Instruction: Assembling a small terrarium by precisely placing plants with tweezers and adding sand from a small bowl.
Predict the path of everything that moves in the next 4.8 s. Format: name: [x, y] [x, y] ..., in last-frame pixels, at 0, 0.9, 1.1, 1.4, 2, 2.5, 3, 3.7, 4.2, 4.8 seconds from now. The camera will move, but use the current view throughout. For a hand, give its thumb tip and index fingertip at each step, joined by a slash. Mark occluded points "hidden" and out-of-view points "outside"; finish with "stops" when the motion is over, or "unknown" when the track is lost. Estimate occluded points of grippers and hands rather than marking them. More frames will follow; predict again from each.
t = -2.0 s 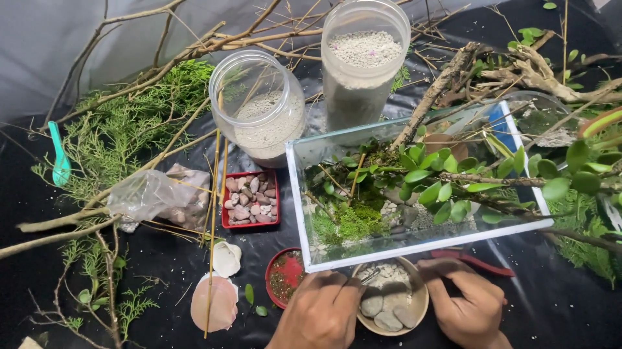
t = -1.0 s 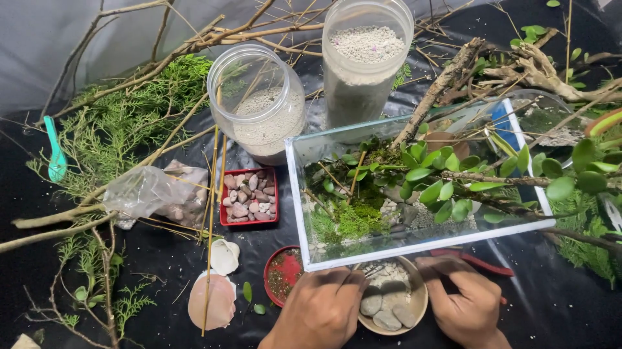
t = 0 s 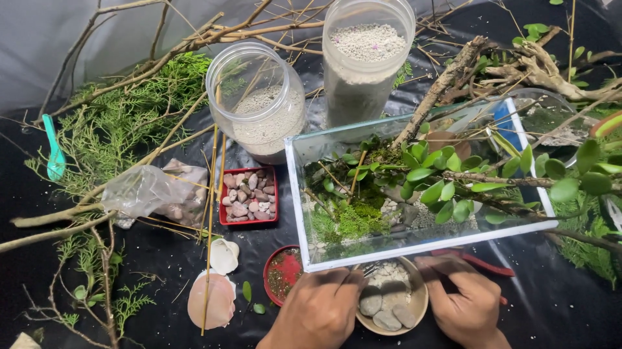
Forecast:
metal tweezers: [370, 270] [372, 237] hidden hidden hidden hidden hidden hidden hidden hidden
left hand: [353, 283]/[357, 283] [361, 250]/[353, 244] [359, 214]/[349, 234] [399, 207]/[376, 211] [413, 238]/[373, 209] [407, 200]/[370, 198] [410, 198]/[371, 198] [406, 194]/[376, 194] [400, 192]/[373, 196] [400, 208]/[365, 204]

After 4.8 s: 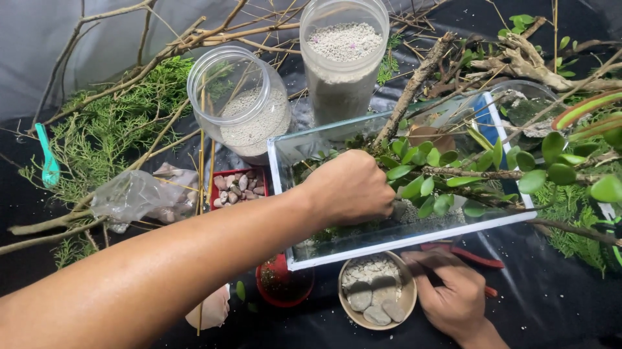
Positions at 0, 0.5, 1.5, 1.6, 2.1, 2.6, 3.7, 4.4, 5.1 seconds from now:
left hand: [384, 203]/[348, 200] [383, 205]/[346, 192] [386, 207]/[346, 194] [387, 206]/[347, 195] [392, 209]/[352, 197] [395, 204]/[353, 196] [358, 285]/[340, 297] [348, 288]/[338, 296] [354, 297]/[344, 298]

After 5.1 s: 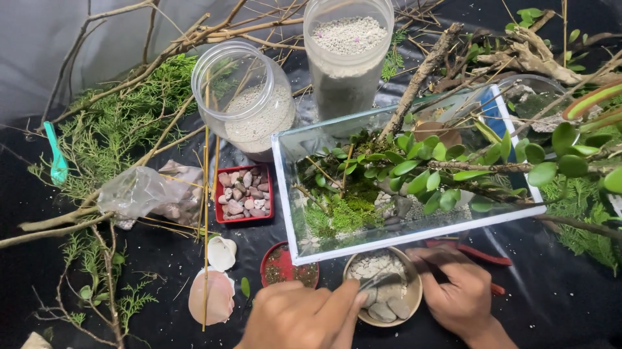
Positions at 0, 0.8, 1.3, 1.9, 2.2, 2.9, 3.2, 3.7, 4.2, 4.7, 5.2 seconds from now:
left hand: [360, 294]/[349, 295] [349, 186]/[341, 201] [381, 202]/[358, 198] [378, 197]/[357, 194] [380, 193]/[360, 192] [378, 193]/[362, 193] [382, 192]/[364, 191] [380, 192]/[362, 191] [378, 186]/[366, 192] [383, 189]/[364, 193] [375, 188]/[366, 193]

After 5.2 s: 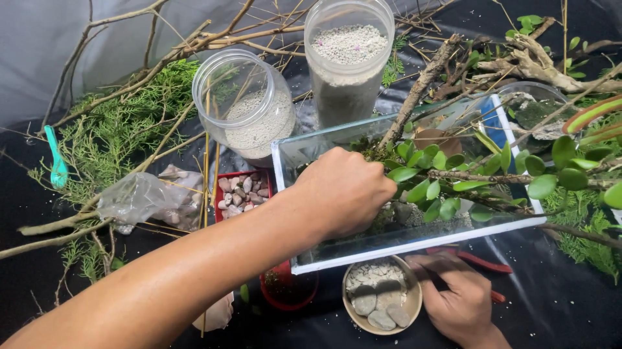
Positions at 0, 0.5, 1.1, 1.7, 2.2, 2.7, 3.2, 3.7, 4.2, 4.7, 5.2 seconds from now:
metal tweezers: hidden hidden hidden hidden hidden [382, 307] [363, 287] [358, 285] [359, 285] [378, 267] [358, 199]
small white pebble: hidden hidden hidden hidden hidden hidden hidden hidden hidden [406, 256] [376, 195]
left hand: [376, 193]/[366, 198] [378, 189]/[365, 195] [378, 188]/[364, 197] [379, 189]/[365, 196] [368, 198]/[357, 212] [375, 318]/[359, 301] [361, 296]/[344, 306] [357, 294]/[337, 310] [353, 293]/[337, 309] [354, 280]/[354, 274] [339, 211]/[322, 227]

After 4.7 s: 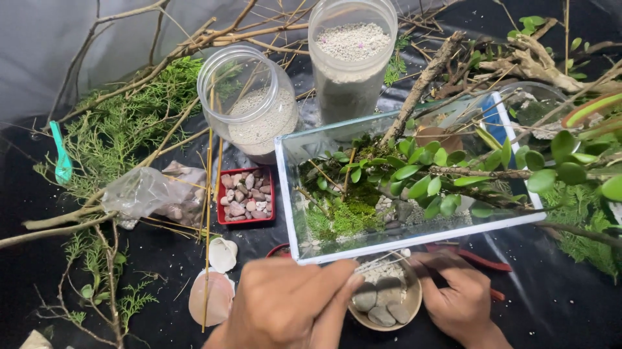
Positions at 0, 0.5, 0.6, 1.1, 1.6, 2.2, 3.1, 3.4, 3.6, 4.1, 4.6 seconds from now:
metal tweezers: [377, 264] [358, 197] [364, 197] hidden hidden hidden hidden hidden hidden hidden hidden
small white pebble: [405, 253] [376, 193] hidden hidden hidden hidden hidden hidden hidden hidden hidden
left hand: [353, 276]/[354, 270] [339, 208]/[322, 225] [331, 207]/[327, 220] [377, 203]/[355, 199] stops

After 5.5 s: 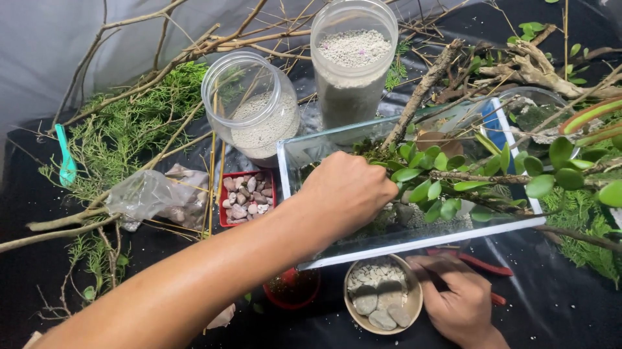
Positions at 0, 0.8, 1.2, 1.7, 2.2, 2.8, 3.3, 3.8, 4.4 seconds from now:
left hand: [382, 197]/[363, 199] [363, 295]/[350, 303] [383, 302]/[365, 305] [382, 301]/[366, 306] [373, 298]/[360, 305] [379, 298]/[364, 301] [376, 294]/[360, 302] [377, 295]/[362, 299] [376, 293]/[359, 309]

